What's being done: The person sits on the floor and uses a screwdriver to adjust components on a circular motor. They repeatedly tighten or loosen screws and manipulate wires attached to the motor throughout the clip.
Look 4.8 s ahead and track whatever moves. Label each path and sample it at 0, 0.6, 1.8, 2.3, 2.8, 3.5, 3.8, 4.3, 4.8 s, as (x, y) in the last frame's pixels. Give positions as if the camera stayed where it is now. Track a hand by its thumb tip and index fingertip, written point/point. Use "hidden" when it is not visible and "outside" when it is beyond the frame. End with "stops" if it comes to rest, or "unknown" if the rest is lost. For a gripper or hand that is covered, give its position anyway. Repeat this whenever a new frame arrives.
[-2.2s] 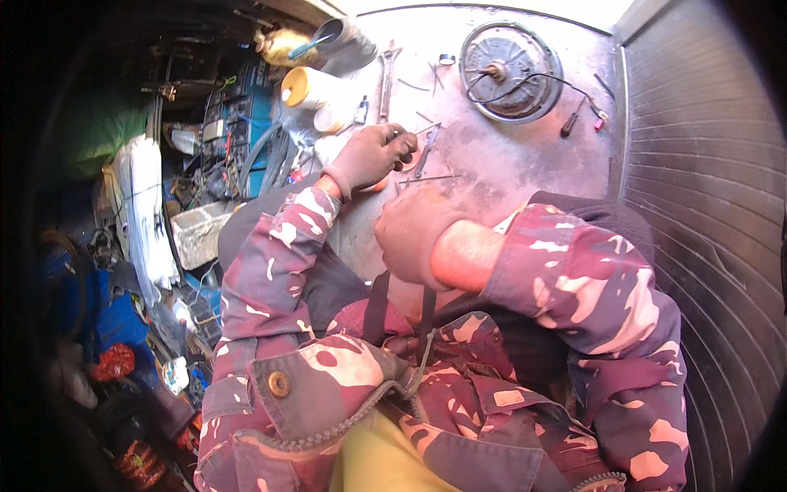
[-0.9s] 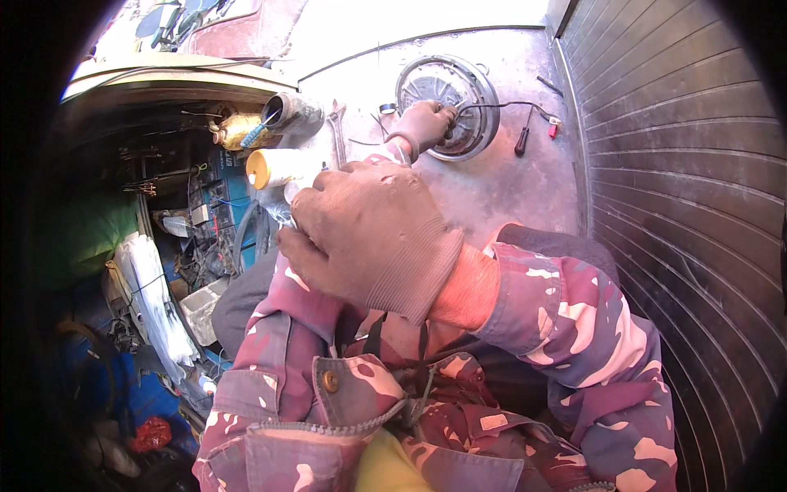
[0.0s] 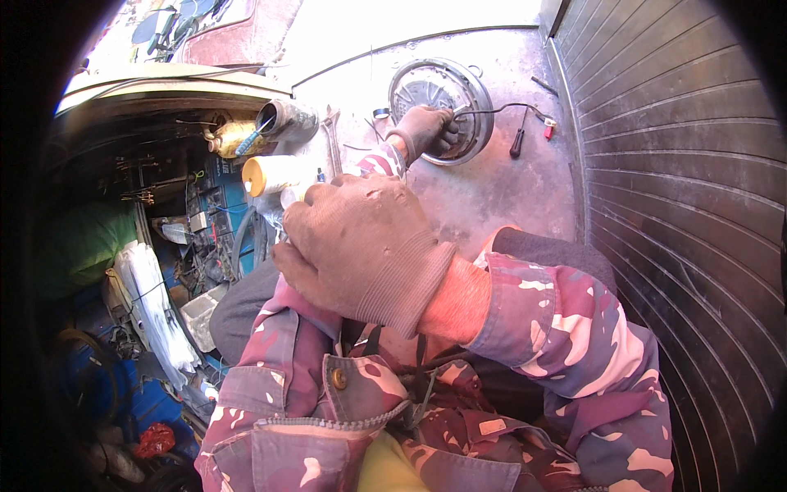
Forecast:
left hand: (452, 111)/(456, 125) (456, 115)/(460, 128) (468, 124)/(457, 116) (462, 109)/(472, 132) (462, 111)/(444, 119) (474, 117)/(450, 116) (470, 107)/(477, 135) (464, 114)/(470, 143) (471, 108)/(451, 119)
right hand: (289, 248)/(319, 232) (289, 248)/(320, 232) (295, 235)/(325, 218) (298, 236)/(330, 219) (298, 232)/(332, 214) (299, 230)/(332, 210) (305, 227)/(333, 215) (304, 229)/(333, 214) (305, 228)/(330, 206)

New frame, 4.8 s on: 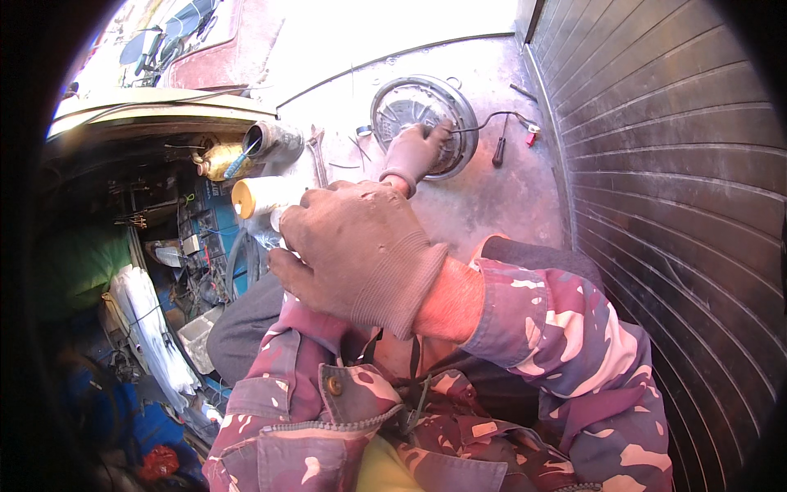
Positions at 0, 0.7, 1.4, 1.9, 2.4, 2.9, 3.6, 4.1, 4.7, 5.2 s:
left hand: (444, 124)/(426, 135) (438, 128)/(443, 153) (447, 122)/(457, 145) (437, 129)/(439, 155) (442, 121)/(456, 151) (435, 124)/(429, 145) (448, 124)/(458, 147) (437, 127)/(447, 151) (438, 120)/(457, 152) (441, 128)/(447, 161)

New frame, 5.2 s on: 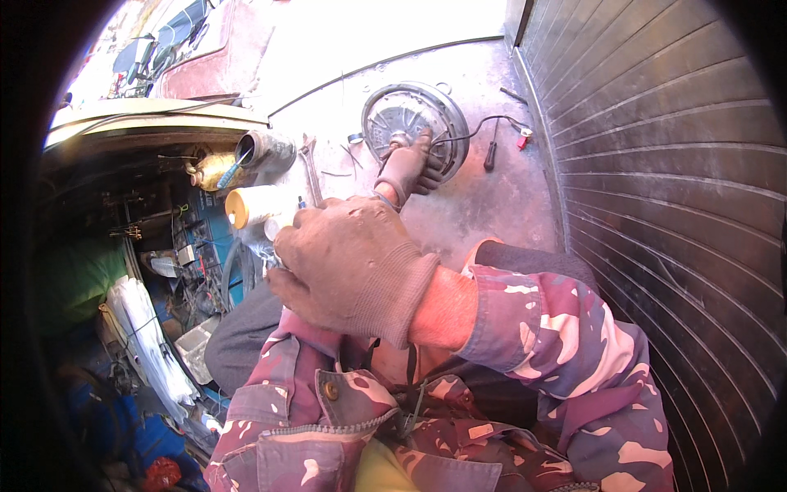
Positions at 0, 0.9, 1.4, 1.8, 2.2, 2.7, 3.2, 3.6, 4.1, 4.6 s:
left hand: (431, 134)/(438, 167) (442, 140)/(429, 146) (433, 151)/(424, 146) (416, 122)/(450, 137) (427, 128)/(443, 138) (434, 127)/(458, 136) (432, 153)/(418, 148) (413, 126)/(443, 161) (415, 122)/(429, 134) (434, 133)/(417, 137)
right hand: (285, 274)/(303, 258) (285, 270)/(304, 247) (285, 262)/(307, 242) (291, 265)/(313, 247) (288, 266)/(310, 248) (287, 267)/(307, 245) (284, 263)/(307, 245) (287, 265)/(309, 248) (290, 261)/(312, 246) (286, 258)/(315, 240)

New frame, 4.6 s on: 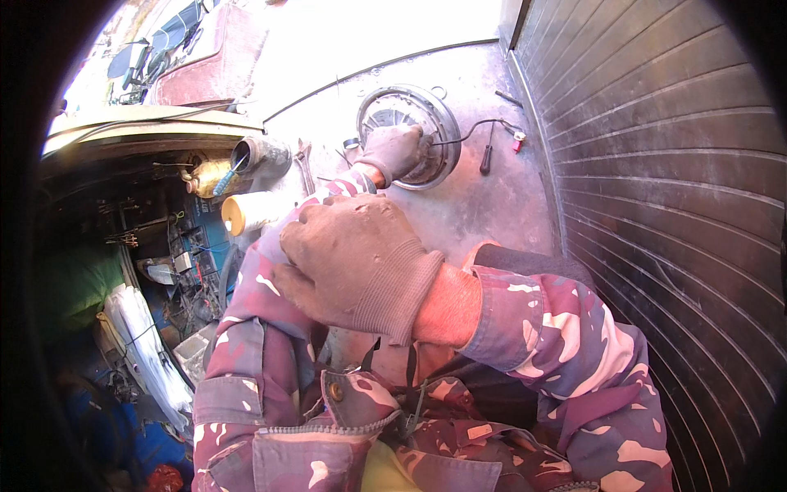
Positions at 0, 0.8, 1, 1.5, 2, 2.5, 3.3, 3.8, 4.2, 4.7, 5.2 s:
left hand: (430, 138)/(413, 142) (419, 129)/(445, 125) (430, 131)/(447, 126) (453, 146)/(461, 156) (425, 147)/(439, 165) (269, 294)/(294, 295) (196, 268)/(208, 248) (177, 347)/(179, 331) (226, 345)/(236, 337) (379, 305)/(376, 309) (382, 283)/(366, 285)
right hand: (285, 269)/(313, 250) (294, 254)/(321, 250) (293, 253)/(317, 248) (293, 256)/(319, 248) (285, 264)/(319, 257) (264, 246)/(291, 220) (266, 257)/(284, 234) (217, 208)/(243, 165) (259, 175)/(290, 148) (580, 177)/(562, 171) (511, 181)/(510, 181)

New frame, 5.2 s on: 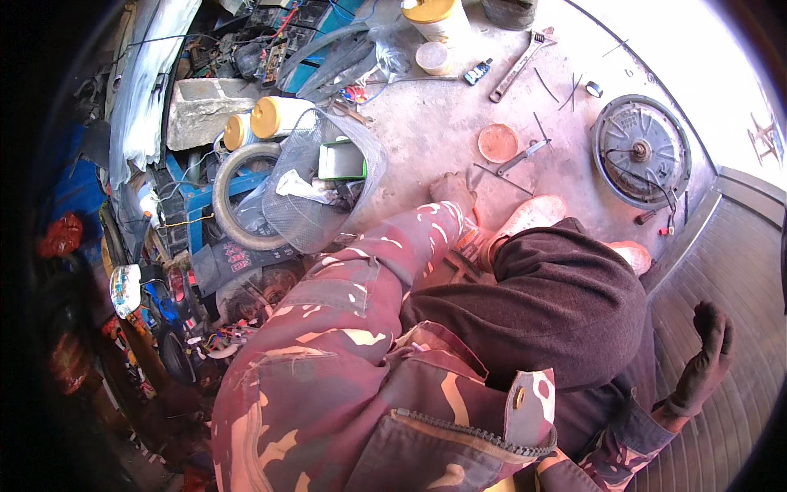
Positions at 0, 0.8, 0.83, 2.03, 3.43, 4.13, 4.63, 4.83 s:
round orange lid: (498, 143) (498, 143) (498, 143) (498, 143) (498, 143) (500, 150) (493, 163) (512, 160)
clear plastic packet with red print: (473, 240) (473, 240) (473, 240) (458, 265) hidden hidden hidden hidden
red-handled scissors: (472, 197) (434, 253) (433, 254) (393, 221) hidden hidden hidden hidden
left hand: (476, 194)/(457, 181) (432, 257)/(437, 256) (433, 259)/(437, 259) (453, 271)/(454, 249) (468, 182)/(466, 169) (480, 177)/(480, 165) (474, 172)/(476, 169) (468, 175)/(471, 171)
right hand: (721, 317)/(710, 305) (715, 311)/(706, 299) (715, 310)/(705, 298) (709, 304)/(699, 293) (703, 307)/(694, 296) (693, 308)/(687, 298) stops

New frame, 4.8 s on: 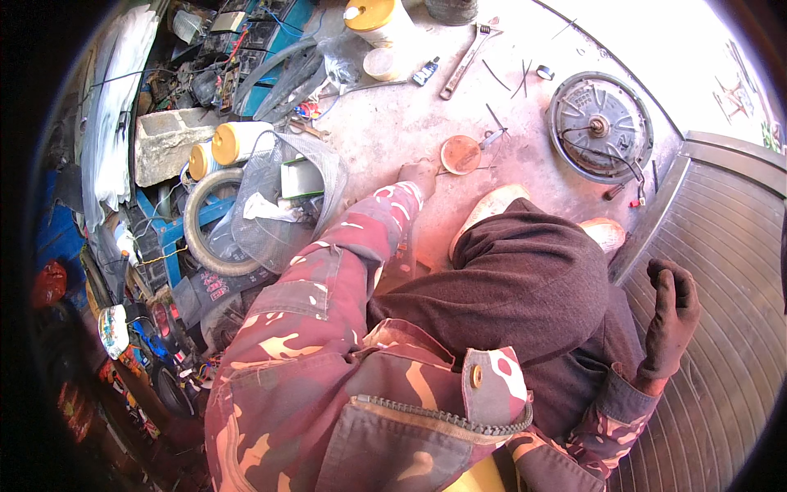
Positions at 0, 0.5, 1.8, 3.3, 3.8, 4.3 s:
clear plastic packet with red print: hidden hidden hidden (437, 149) (499, 107) (510, 111)
long black cable tie: (467, 171) (462, 172) (678, 170) (706, 141) (642, 190) (617, 217)
left hand: (429, 175)/(431, 170) (426, 180)/(425, 179) (628, 195)/(615, 185) (423, 139)/(435, 136) (476, 104)/(483, 111) (487, 106)/(494, 113)
right hand: (665, 273)/(659, 265) (663, 273)/(658, 265) (671, 188)/(664, 182) (683, 214)/(676, 201) (652, 234)/(642, 220) (641, 244)/(631, 233)

